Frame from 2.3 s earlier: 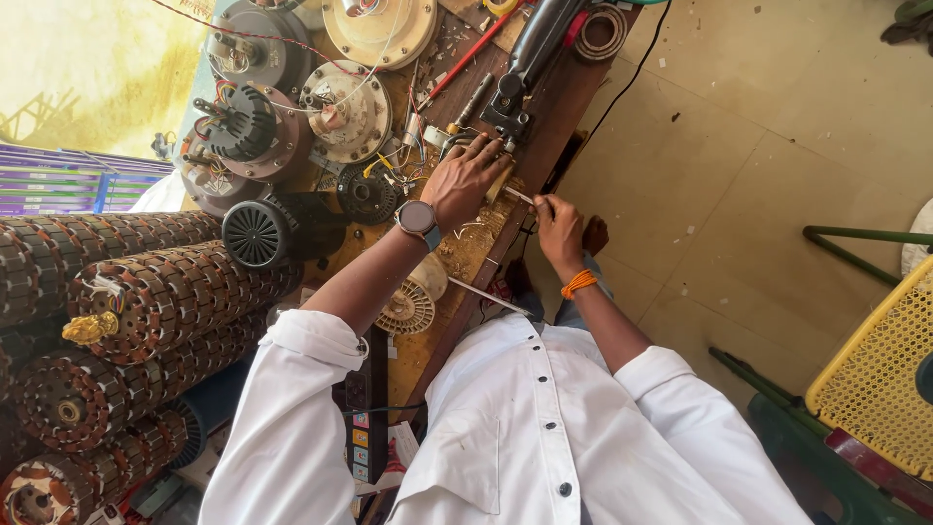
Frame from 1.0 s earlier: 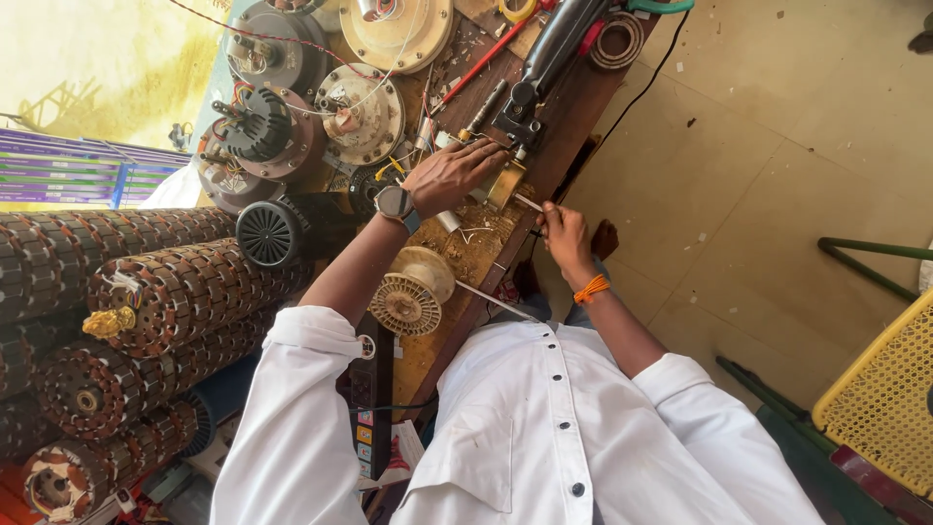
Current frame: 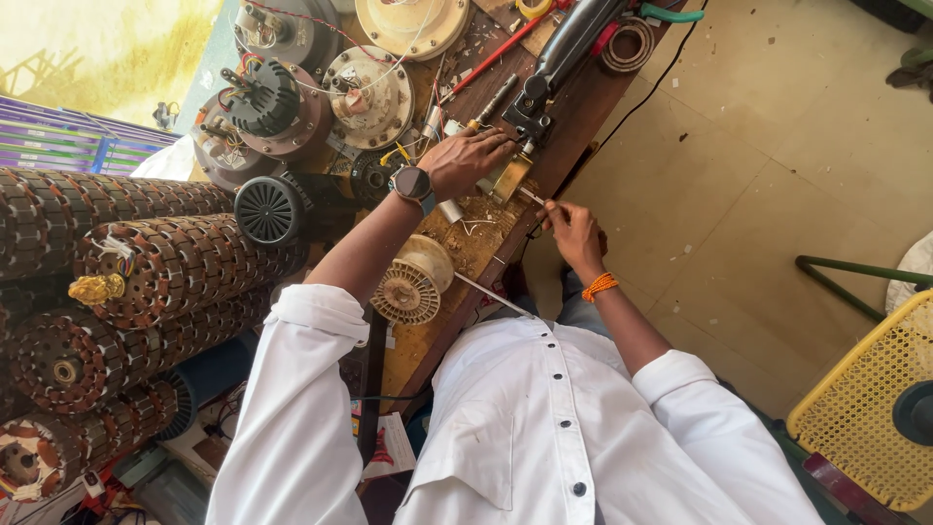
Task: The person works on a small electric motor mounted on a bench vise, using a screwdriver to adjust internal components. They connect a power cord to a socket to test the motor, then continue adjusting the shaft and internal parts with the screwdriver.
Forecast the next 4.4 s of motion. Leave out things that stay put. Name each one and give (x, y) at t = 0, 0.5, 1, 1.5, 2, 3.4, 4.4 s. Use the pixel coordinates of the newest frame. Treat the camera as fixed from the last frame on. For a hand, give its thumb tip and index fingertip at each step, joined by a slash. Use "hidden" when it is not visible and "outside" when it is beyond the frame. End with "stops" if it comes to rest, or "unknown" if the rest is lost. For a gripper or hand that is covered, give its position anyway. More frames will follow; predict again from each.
thin steel motor shaft: (534, 197) (535, 197) (532, 194) (528, 198) (516, 207) (528, 202) (526, 202)
left hand: (475, 197)/(514, 139) (477, 180)/(515, 135) (472, 184)/(514, 136) (520, 119)/(489, 104) (492, 117)/(483, 118) stops
right hand: (545, 195)/(541, 214) (542, 196)/(540, 205) (541, 191)/(536, 198) (537, 202)/(539, 197) (529, 211)/(526, 222) (535, 202)/(539, 205) (535, 205)/(536, 205)

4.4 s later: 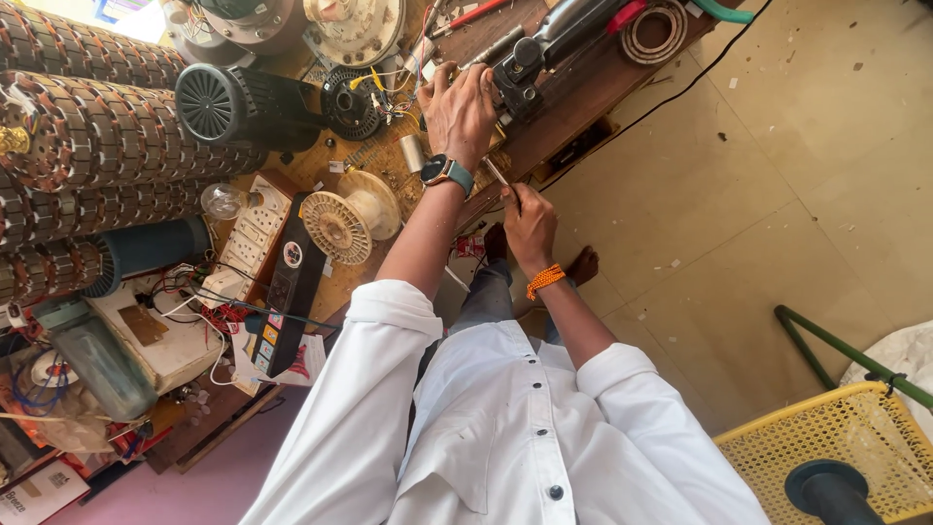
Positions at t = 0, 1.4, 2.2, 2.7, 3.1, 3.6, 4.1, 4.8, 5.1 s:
right hand: (503, 180)/(507, 180) (515, 178)/(505, 190) (512, 169)/(495, 188) (519, 167)/(500, 196) (515, 167)/(499, 190) (508, 176)/(509, 191) (526, 162)/(510, 189) (514, 173)/(521, 175) (526, 162)/(512, 181)

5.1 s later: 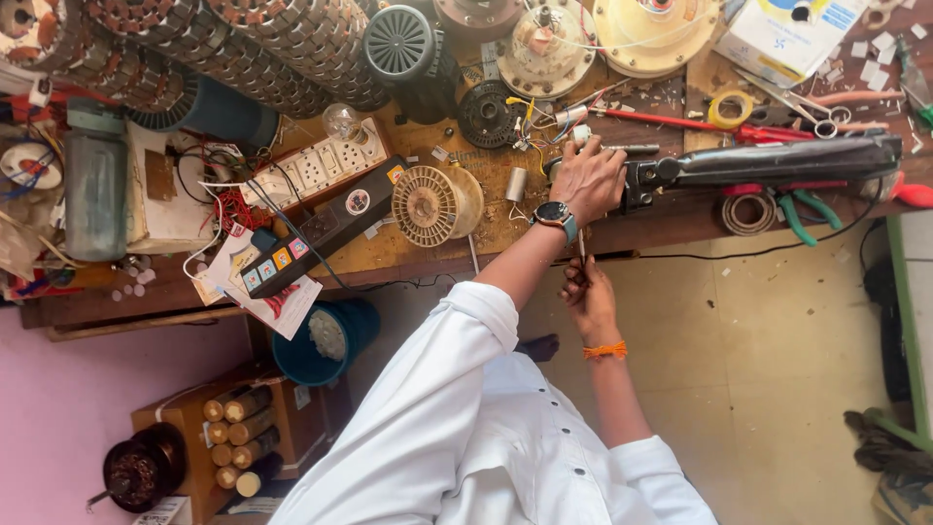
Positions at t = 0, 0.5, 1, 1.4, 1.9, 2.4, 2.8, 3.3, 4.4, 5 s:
left hand: (625, 169)/(617, 161) (636, 173)/(635, 161) (571, 277)/(568, 273) (552, 292)/(558, 289) (574, 258)/(577, 256) (615, 239)/(601, 247) (591, 242)/(614, 246) (594, 242)/(605, 247) (557, 284)/(558, 289) (579, 299)/(576, 301)
right hand: (590, 248)/(572, 256) (609, 252)/(590, 263) (458, 134)/(457, 130) (432, 147)/(427, 141) (439, 132)/(427, 127) (614, 175)/(603, 172) (640, 214)/(639, 215) (635, 228)/(634, 224) (780, 281)/(774, 285) (835, 504)/(834, 505)

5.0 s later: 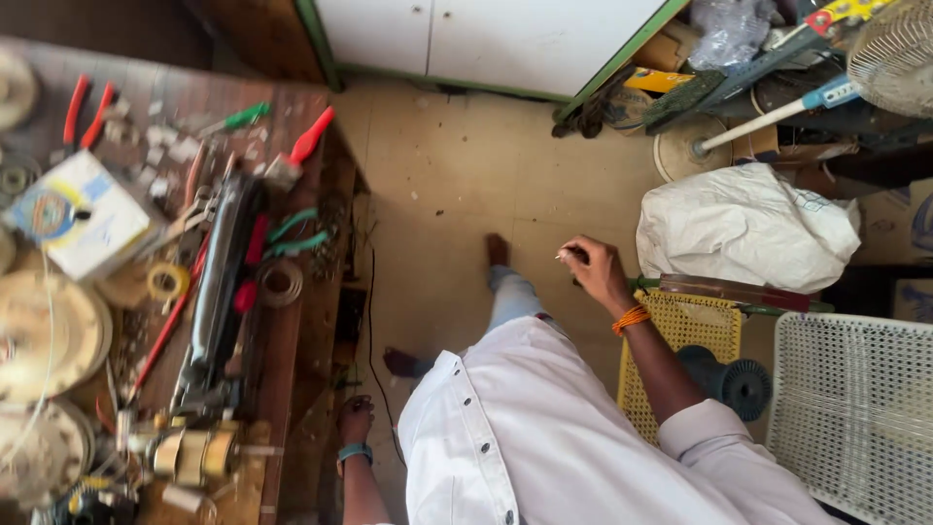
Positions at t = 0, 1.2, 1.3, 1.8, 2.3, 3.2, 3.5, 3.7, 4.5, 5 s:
dirty grey-brown rag: (586, 117) (617, 107) (621, 107) (609, 177) (406, 251) (278, 441) (302, 407) (297, 396) (335, 417) (306, 391)
left hand: (369, 386)/(375, 385) (645, 74)/(632, 70) (662, 102)/(653, 104) (624, 127)/(621, 137) (421, 252)/(420, 240) (225, 444)/(232, 459) (233, 445)/(242, 426) (228, 437)/(240, 424) (292, 449)/(317, 428) (256, 435)/(266, 403)
right hand: (565, 252)/(567, 250) (659, 314)/(663, 316) (668, 325)/(671, 326) (673, 150)/(668, 140) (460, 267)/(452, 269) (143, 306)/(153, 302) (131, 399)/(139, 391) (152, 415)/(156, 403) (151, 410)/(157, 396) (161, 405)/(162, 390)

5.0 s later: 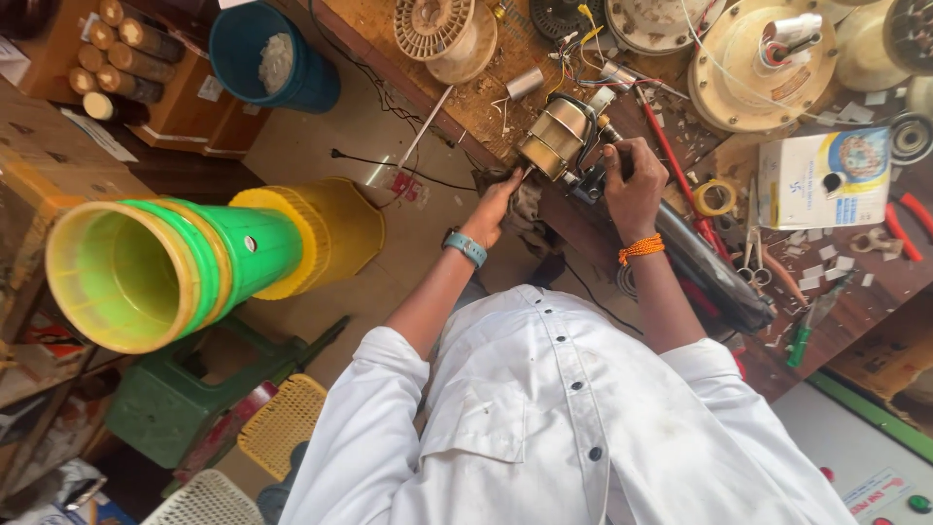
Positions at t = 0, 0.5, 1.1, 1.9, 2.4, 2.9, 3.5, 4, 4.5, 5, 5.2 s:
dirty grey-brown rag: (516, 197) (484, 189) (510, 198) (464, 217) stops
left hand: (517, 167)/(535, 183) (501, 215)/(499, 193) (507, 184)/(508, 198) (535, 188)/(538, 211) (538, 191)/(540, 209) (534, 192)/(535, 203) (541, 198)/(544, 223) (546, 204)/(550, 228) (546, 205)/(551, 227) (548, 203)/(544, 231) (547, 201)/(543, 230)
right hand: (607, 143)/(618, 150) (603, 143)/(613, 147) (607, 137)/(617, 143) (546, 89)/(549, 91) (550, 83)/(555, 86) (533, 100)/(536, 100) (554, 95)/(559, 98) (558, 102)/(563, 106) (565, 100)/(570, 103) stops

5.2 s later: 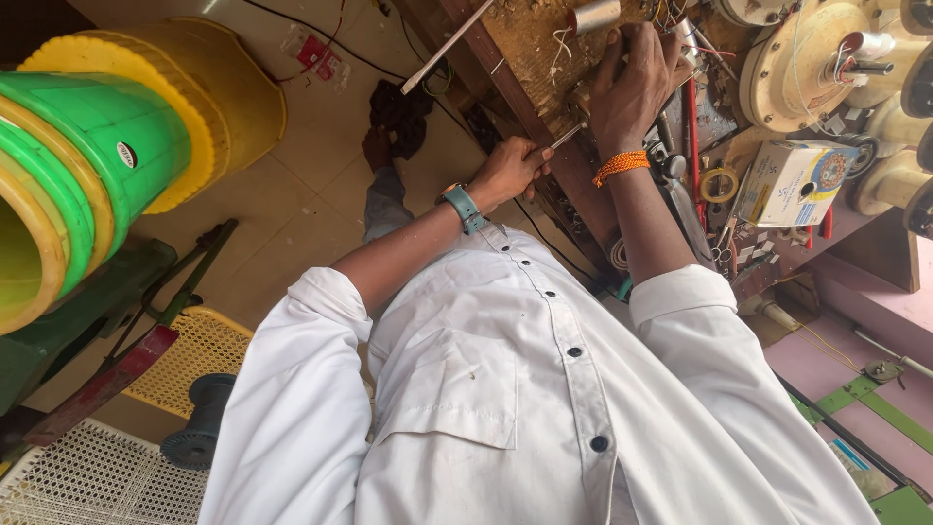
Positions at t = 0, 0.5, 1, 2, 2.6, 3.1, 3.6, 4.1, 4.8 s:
left hand: (555, 146)/(541, 176) (560, 154)/(542, 142) (545, 135)/(544, 163) (550, 143)/(543, 164) (539, 139)/(544, 166) (546, 140)/(541, 166) (542, 135)/(541, 165) (546, 136)/(536, 158) (543, 125)/(548, 153)

